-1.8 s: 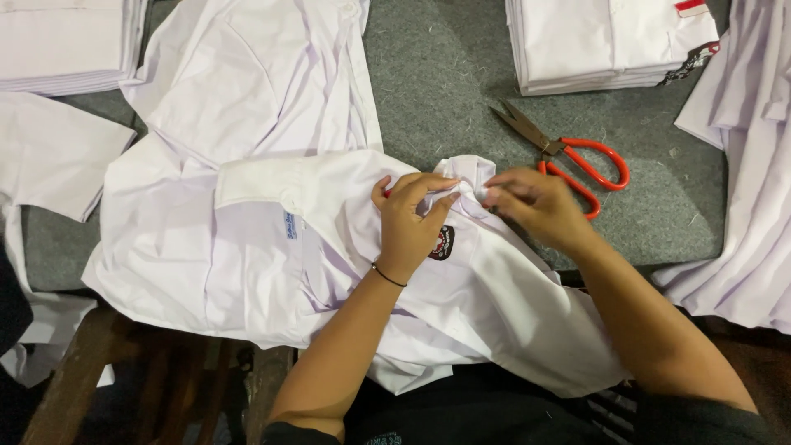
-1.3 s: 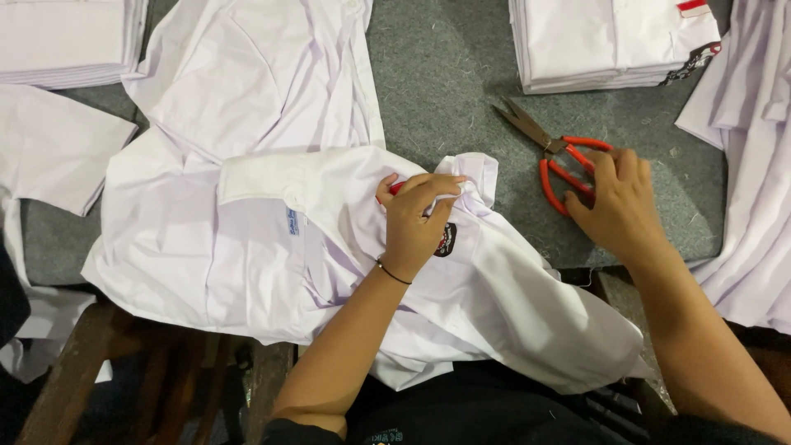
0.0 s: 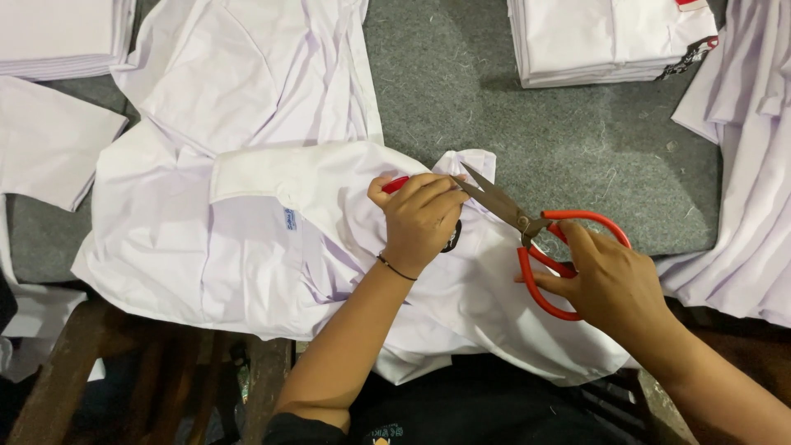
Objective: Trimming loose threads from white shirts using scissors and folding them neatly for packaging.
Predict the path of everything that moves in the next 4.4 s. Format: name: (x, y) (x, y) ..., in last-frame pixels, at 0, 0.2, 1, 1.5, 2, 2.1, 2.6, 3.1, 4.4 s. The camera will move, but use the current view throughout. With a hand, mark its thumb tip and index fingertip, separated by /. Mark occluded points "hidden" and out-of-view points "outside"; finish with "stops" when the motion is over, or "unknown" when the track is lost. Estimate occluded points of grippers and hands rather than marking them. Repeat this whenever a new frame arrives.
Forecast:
red-handled scissors: (538, 232) (537, 234) (543, 233) (542, 233) (572, 144) (562, 143) stops
white shirt with crest and flag patch: (435, 266) (434, 266) (436, 266) (436, 266) (438, 266) (439, 267) (440, 266) (436, 265) (462, 305)
left hand: (450, 187)/(463, 204) (446, 187)/(461, 203) (446, 187)/(461, 204) (449, 187)/(461, 203) (455, 192)/(463, 196) (461, 196)/(464, 195) (380, 164)/(377, 127) (278, 151)/(263, 152) (599, 246)/(617, 219)
right hand: (525, 286)/(562, 231) (528, 286)/(565, 235) (538, 276)/(569, 235) (537, 276)/(571, 239) (563, 180)/(591, 161) (557, 168)/(584, 140) (525, 216)/(528, 188) (571, 216)/(569, 217) (637, 237)/(645, 219)

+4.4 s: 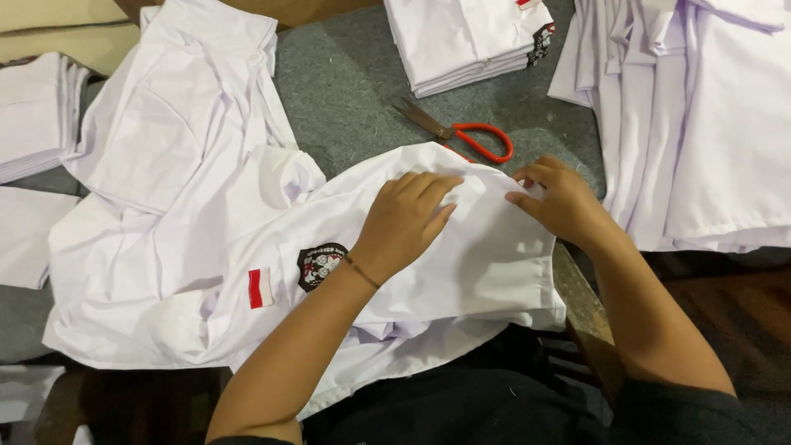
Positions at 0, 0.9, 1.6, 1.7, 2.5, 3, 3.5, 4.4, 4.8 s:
red-handled scissors: (451, 135) (451, 135) (451, 135) (451, 135) (444, 138) (424, 134) (362, 113) (330, 64) (338, 60)
white shirt with crest and flag patch: (373, 287) (380, 280) (373, 283) (374, 284) (335, 288) (328, 285) (323, 287) (312, 277) (308, 274)
left hand: (453, 206)/(459, 181) (326, 120)/(323, 58) (255, 262)/(251, 267) (263, 264)/(270, 236) (147, 215)/(150, 209) (272, 256)/(269, 243) (267, 256)/(270, 244) (252, 247)/(259, 245) (236, 241)/(248, 231)
right hand: (512, 197)/(517, 180) (540, 164)/(537, 164) (544, 177)/(539, 158) (536, 171)/(528, 164) (452, 163)/(463, 142) (437, 165)/(445, 135) (362, 135)/(380, 120) (340, 81)/(341, 61) (354, 94)/(356, 73)

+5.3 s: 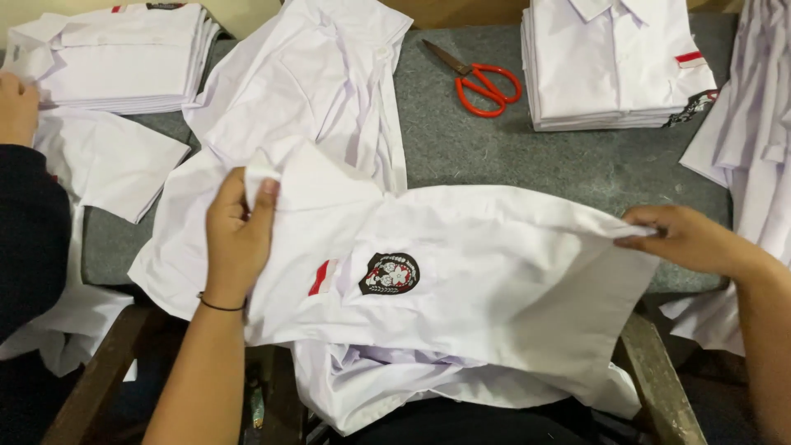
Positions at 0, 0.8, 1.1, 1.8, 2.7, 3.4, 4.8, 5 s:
white shirt with crest and flag patch: (433, 294) (455, 246) (455, 247) (435, 249) (439, 251) (439, 250) (447, 233) (455, 240)
left hand: (270, 181)/(273, 180) (300, 206)/(293, 175) (322, 244)/(307, 205) (279, 221)/(262, 209) (338, 219)/(325, 181) (310, 149)/(293, 141) (285, 224)/(258, 222) (281, 238)/(246, 232)
right hand: (623, 243)/(613, 242) (661, 152)/(677, 127) (690, 144)/(683, 143) (657, 153)/(654, 151) (720, 139)/(719, 140) (622, 152)/(636, 149) (647, 189)/(663, 205) (681, 184)/(690, 198)

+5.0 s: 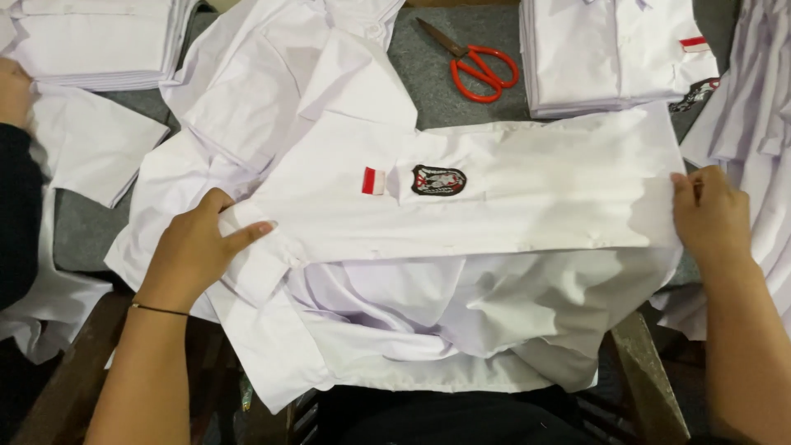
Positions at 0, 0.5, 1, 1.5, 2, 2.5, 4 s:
left hand: (270, 226)/(232, 218) (417, 243)/(415, 195) (273, 172)/(231, 136) (346, 175)/(321, 131) (401, 213)/(378, 160) (393, 204)/(389, 181) (388, 167)/(385, 176)
right hand: (682, 176)/(691, 191) (527, 189)/(526, 170) (491, 206)/(496, 174) (491, 206)/(495, 176) (404, 196)/(394, 184) (409, 190)/(407, 187) (407, 181)/(407, 167)

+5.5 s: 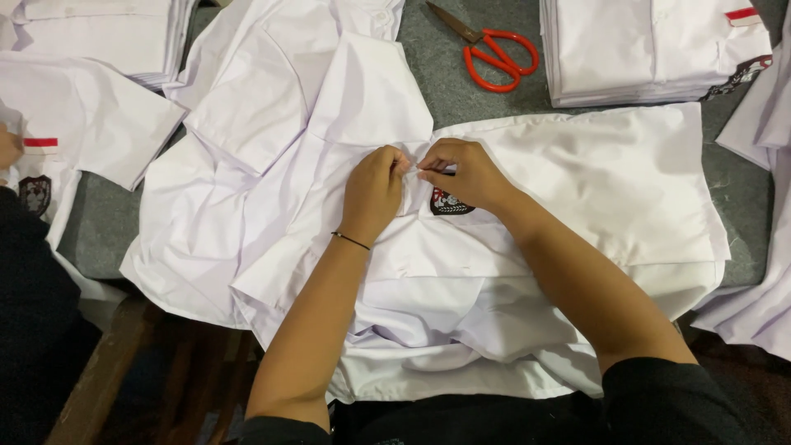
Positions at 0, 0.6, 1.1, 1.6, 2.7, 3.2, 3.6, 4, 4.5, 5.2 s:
red-handled scissors: (480, 41) (480, 41) (477, 54) (449, 244) (430, 228) (429, 225) (431, 225) (435, 227) (490, 103) (474, 62)
left hand: (407, 162)/(401, 168) (393, 163)/(396, 168) (388, 170)/(397, 166) (394, 159)/(398, 164) (392, 154)/(392, 165) (391, 157)/(390, 169) (390, 158)/(390, 170) (385, 154)/(386, 166) stops
right hand: (423, 176)/(421, 167) (489, 73)/(507, 53) (478, 86)/(500, 81) (467, 247)/(441, 270) (448, 221)/(419, 252) (448, 218)/(419, 251) (453, 214)/(419, 251) (460, 218)/(426, 255) (483, 113)/(486, 133) (469, 80)/(492, 63)

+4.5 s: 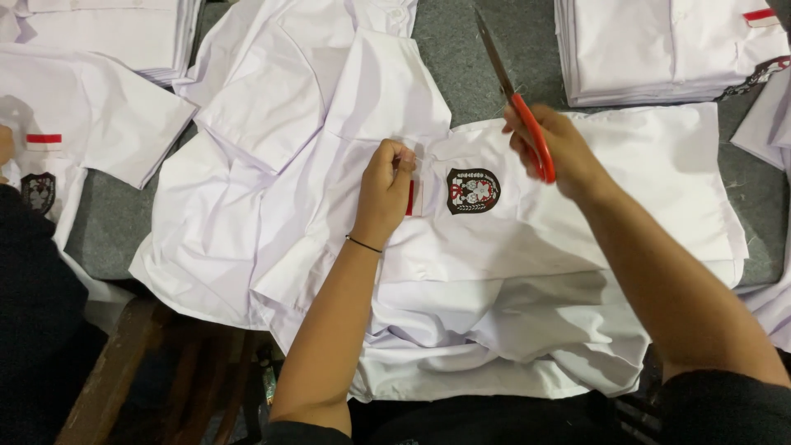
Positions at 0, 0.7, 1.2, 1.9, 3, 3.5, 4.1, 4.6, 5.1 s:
red-handled scissors: (515, 101) (489, 61) stops
left hand: (405, 149)/(409, 162) (406, 147)/(406, 160) (462, 122)/(437, 143) (411, 213)/(419, 177) (403, 243)/(374, 182) (404, 243)/(377, 183) (395, 226)/(361, 172) (290, 233)/(286, 235) (286, 250)/(284, 237)
right hand: (508, 112)/(508, 132) (484, 79)/(507, 62) (502, 80)/(510, 70) (448, 234)/(437, 223) (428, 188)/(430, 189) (388, 168)/(391, 165) (415, 161)/(409, 161) (494, 177)/(487, 164) (683, 151)/(689, 136)

